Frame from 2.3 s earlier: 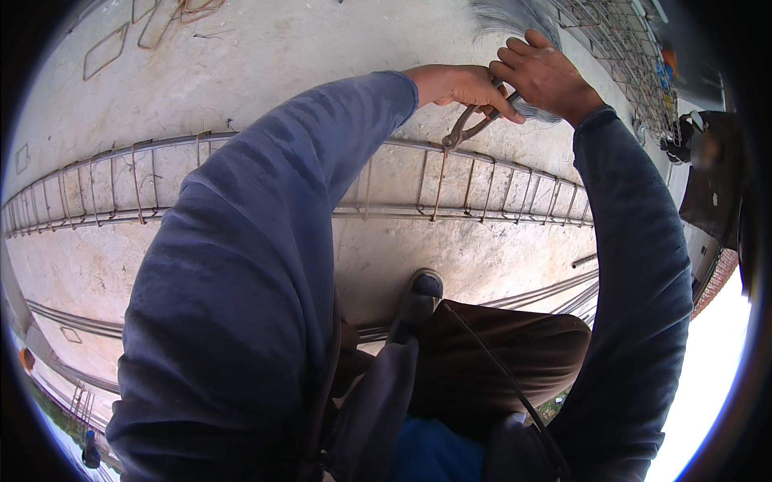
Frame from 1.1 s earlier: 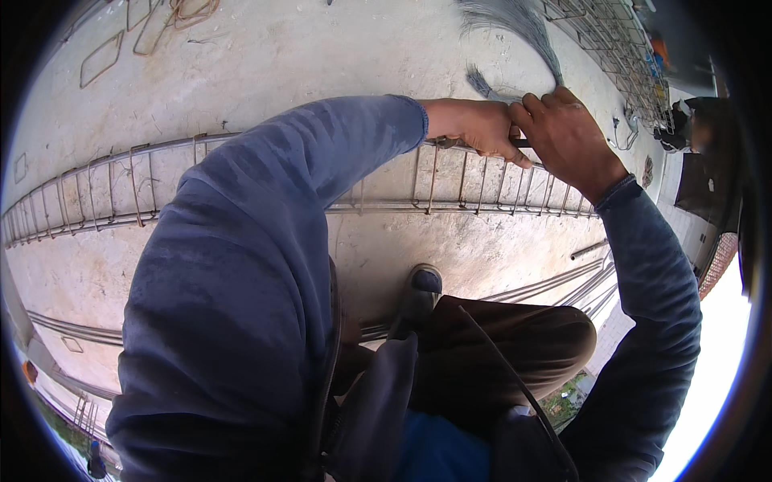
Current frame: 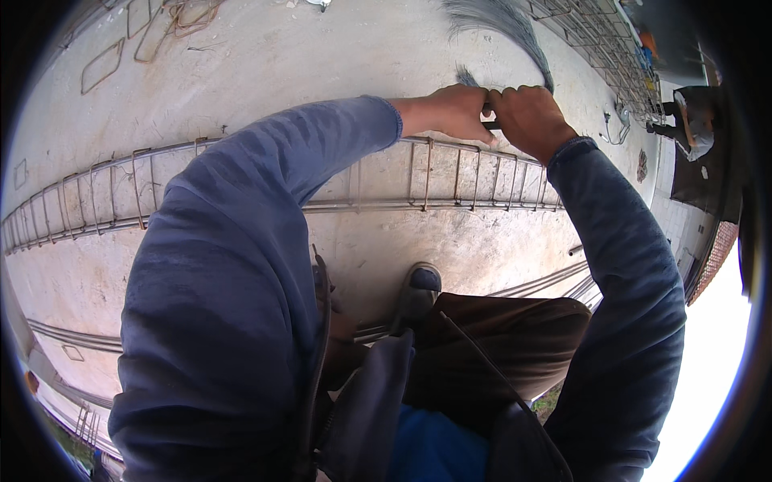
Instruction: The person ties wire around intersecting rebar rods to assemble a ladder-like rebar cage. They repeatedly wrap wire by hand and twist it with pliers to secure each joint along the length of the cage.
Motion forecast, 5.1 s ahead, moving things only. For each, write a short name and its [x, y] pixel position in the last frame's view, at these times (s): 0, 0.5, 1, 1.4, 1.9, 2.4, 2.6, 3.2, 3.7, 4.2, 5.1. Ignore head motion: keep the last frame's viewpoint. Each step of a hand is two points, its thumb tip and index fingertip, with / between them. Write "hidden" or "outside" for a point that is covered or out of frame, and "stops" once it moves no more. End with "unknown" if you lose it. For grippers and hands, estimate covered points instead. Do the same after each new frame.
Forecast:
steel tying pliers: [486, 122] [469, 164] [459, 175] [470, 240] stops
thin tie wire strand: hidden hidden hidden hidden hidden hidden hidden hidden [519, 112] [526, 113] [607, 221]
left hand: [494, 138]/[489, 105] [447, 42]/[436, 34] [441, 58]/[430, 52] [468, 103]/[480, 75] [427, 86]/[439, 75] [478, 120]/[485, 104] [489, 119]/[495, 104] [495, 119]/[494, 110] [517, 120]/[508, 110] [512, 112]/[503, 109] [545, 110]/[536, 102]
right hand: [507, 120]/[504, 104] [473, 194]/[478, 215] [469, 208]/[476, 219] [477, 260]/[486, 252] [534, 117]/[540, 115] [513, 107]/[511, 109] [515, 107]/[514, 106] [523, 111]/[517, 110] [527, 113]/[521, 110] [535, 115]/[531, 113] [650, 255]/[652, 248]

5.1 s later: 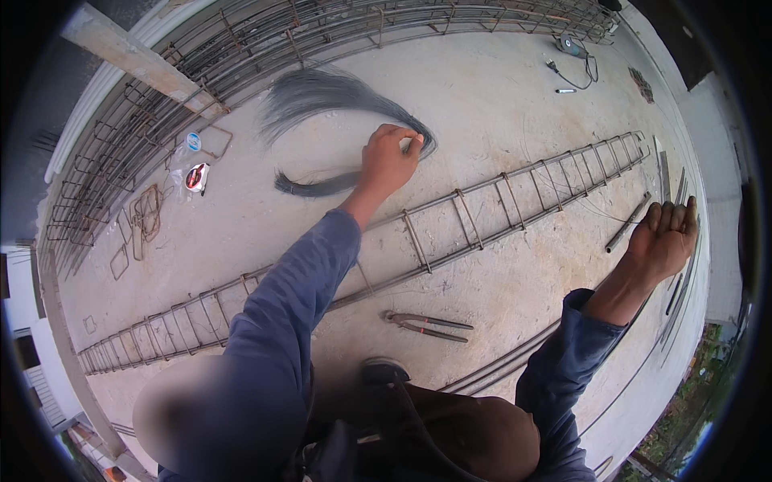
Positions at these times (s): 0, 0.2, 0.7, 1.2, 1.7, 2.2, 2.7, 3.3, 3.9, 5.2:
thin tie wire strand: [591, 205] [463, 127] [64, 325] [121, 362] [87, 402] [78, 426] [170, 439] [233, 357] [261, 334] [264, 273]
left hand: [415, 138]/[412, 135] [338, 80]/[392, 91] unknown
right hand: [681, 205]/[679, 190] [435, 178]/[440, 159] [106, 335]/[94, 300] [81, 331]/[74, 292] [58, 393]/[56, 372] [71, 424]/[67, 413] [160, 418]/[163, 415] [231, 355]/[230, 352] [251, 271]/[248, 264] [270, 274]/[276, 272]

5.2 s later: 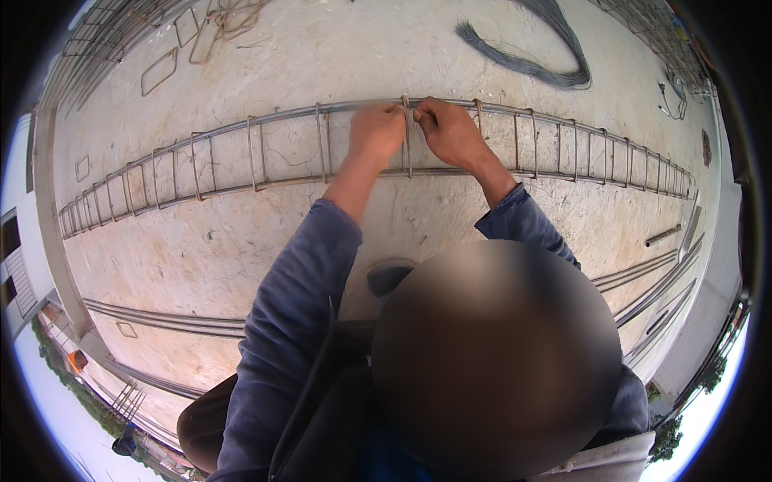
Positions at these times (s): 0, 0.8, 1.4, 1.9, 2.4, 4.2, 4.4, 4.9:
steel tying pliers: [539, 224] [539, 224] [539, 224] [539, 224] [539, 224] [539, 224] [536, 224] [527, 184]
thin tie wire strand: [407, 111] [395, 107] [395, 107] [392, 105] [394, 101] [393, 93] [402, 89] [401, 90]
left hand: [403, 108]/[401, 122] [382, 93]/[384, 92] [387, 95]/[398, 95] [394, 91]/[389, 88] [391, 92]/[389, 91] [374, 85]/[373, 84] [392, 83]/[390, 82] [407, 81]/[406, 68]
right hand: [420, 114]/[420, 115] [402, 109]/[406, 113] [396, 113]/[415, 104] [392, 112]/[414, 106] [393, 110]/[413, 107] [528, 231]/[542, 208] [535, 242]/[550, 222] [531, 209]/[544, 214]

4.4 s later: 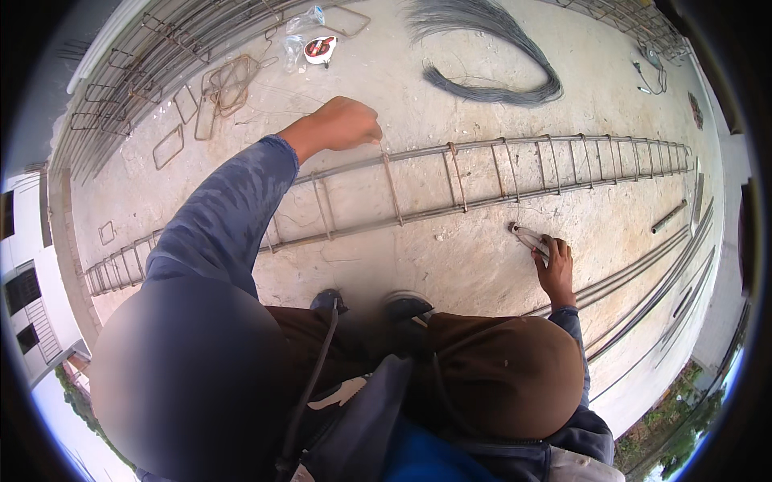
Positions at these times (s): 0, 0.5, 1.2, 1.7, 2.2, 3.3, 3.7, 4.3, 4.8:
steel tying pliers: [531, 240] [505, 210] [386, 113] [379, 116] [391, 115] [387, 121] [405, 116] [409, 121] [425, 100]
thin tie wire strand: [381, 145] [379, 148] [394, 134] [386, 131] [382, 155] [382, 155] hidden hidden hidden
left hand: [373, 140]/[370, 139] [384, 136]/[381, 124] [417, 93]/[422, 102] [407, 69]/[418, 88] [392, 120]/[412, 107] [435, 101]/[430, 109] [433, 86]/[433, 101] [455, 125]/[440, 124] [457, 106]/[445, 115]
right hand: [533, 257]/[545, 235] [517, 230]/[530, 233] [424, 100]/[422, 85] [418, 98]/[398, 85] [425, 97]/[421, 91] [424, 68]/[423, 60] [427, 66]/[411, 61] [449, 88]/[439, 77] [449, 83]/[445, 77]

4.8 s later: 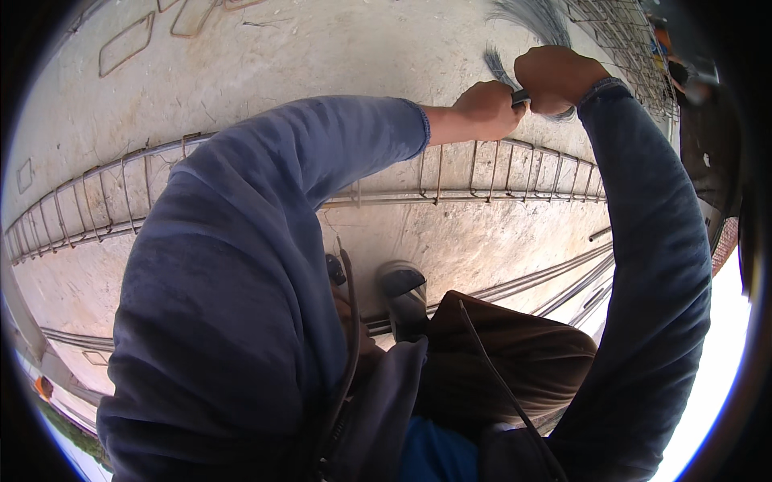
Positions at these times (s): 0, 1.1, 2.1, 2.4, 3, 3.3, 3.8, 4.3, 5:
steel tying pliers: [516, 99] hidden [459, 185] [357, 187] [342, 214] [370, 199] [492, 203] [485, 212] [485, 212]
thin tie wire strand: hidden hidden [457, 217] [349, 201] [320, 217] [348, 192] [257, 182] [340, 183] [351, 192]
left hand: [529, 113]/[503, 108] [524, 119]/[509, 109] [422, 120]/[427, 118] [379, 196]/[363, 187] [318, 202]/[322, 194] [354, 191]/[363, 191] [251, 220]/[248, 204] [340, 196]/[344, 206] [341, 203]/[341, 212]
right hand: [537, 93]/[535, 85] [537, 98]/[536, 97] [469, 217]/[452, 230] [371, 236]/[360, 229] [357, 272]/[340, 244] [369, 245]/[360, 222] [487, 213]/[510, 196] [353, 189]/[344, 176] [376, 207]/[381, 208]

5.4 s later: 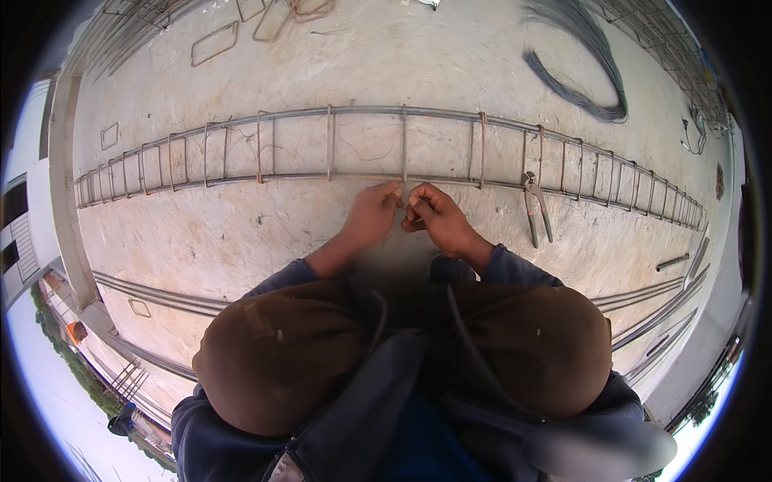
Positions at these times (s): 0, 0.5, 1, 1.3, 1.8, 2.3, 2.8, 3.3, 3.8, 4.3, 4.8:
steel tying pliers: [536, 207] [536, 207] [536, 207] [536, 207] [536, 207] [536, 207] [529, 204] [424, 246] [413, 239] [410, 237] [410, 229]
thin tie wire strand: [403, 193] [405, 186] [398, 189] [403, 191] [392, 192] [393, 180] [400, 194] [395, 196] [395, 186] [398, 180] [401, 175]
left hand: [398, 191]/[399, 190] [403, 192]/[394, 196] [398, 191]/[388, 199] [394, 197]/[390, 195] [385, 188]/[392, 195] [385, 182]/[391, 187] [405, 200]/[411, 207] [387, 215]/[399, 224] [394, 234]/[405, 239] [388, 240]/[402, 241] [386, 249]/[397, 263]
right hand: [411, 199]/[407, 203] [411, 185]/[407, 185] [407, 194]/[396, 180] [425, 204]/[418, 179] [417, 220]/[402, 187] [465, 242]/[458, 231] [526, 231]/[537, 217] [419, 258]/[413, 273] [407, 235]/[389, 245] [414, 228]/[383, 232] [394, 238]/[397, 235]

